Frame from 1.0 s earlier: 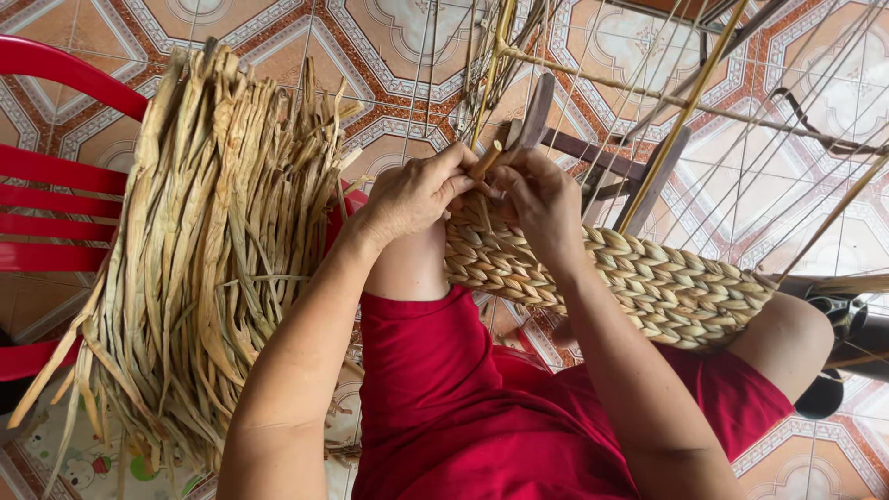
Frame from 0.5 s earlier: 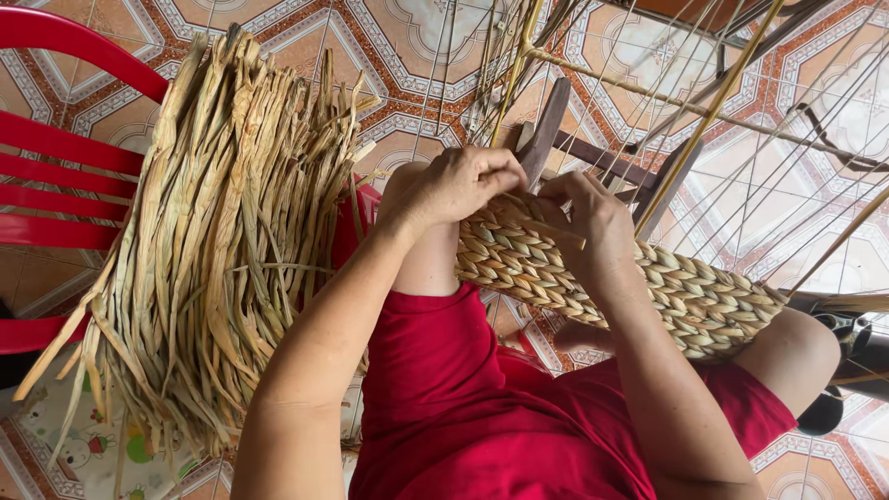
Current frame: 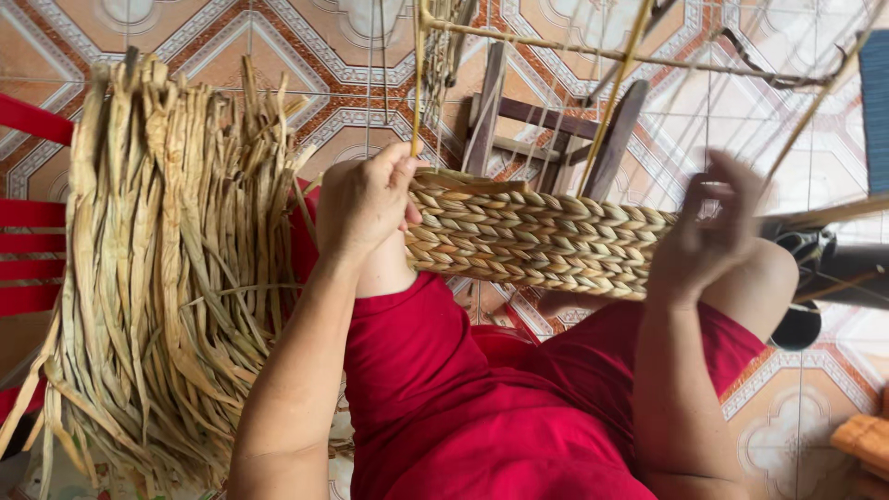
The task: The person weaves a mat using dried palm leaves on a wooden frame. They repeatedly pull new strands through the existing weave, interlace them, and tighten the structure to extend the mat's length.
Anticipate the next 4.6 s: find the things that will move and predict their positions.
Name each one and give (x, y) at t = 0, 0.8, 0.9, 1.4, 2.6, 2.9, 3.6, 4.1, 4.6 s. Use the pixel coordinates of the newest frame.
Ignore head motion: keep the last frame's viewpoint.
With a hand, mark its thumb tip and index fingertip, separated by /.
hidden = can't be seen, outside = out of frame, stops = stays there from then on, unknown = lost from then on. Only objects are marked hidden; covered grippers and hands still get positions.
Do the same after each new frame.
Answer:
woven mat on frame: (542, 239) (537, 241) (539, 241) (539, 232) (517, 212) (530, 207) (538, 204) (542, 210) (530, 209)
metal scissors: hidden (801, 269) (801, 269) (801, 269) (801, 269) (801, 269) (799, 255) (765, 287) (554, 222)
left hand: (411, 158)/(414, 155) (411, 168)/(419, 178) (411, 168)/(417, 180) (409, 165)/(412, 172) (415, 176)/(415, 150) (424, 181)/(408, 140) (431, 185)/(434, 153) (437, 194)/(447, 176) (426, 184)/(430, 157)
right hand: (685, 186)/(700, 163) (722, 211)/(708, 201) (721, 211)/(707, 200) (733, 202)/(716, 194) (654, 198)/(658, 186) (767, 238)/(792, 228) (770, 265)/(805, 261) (736, 269)/(794, 254) (557, 247)/(567, 212)

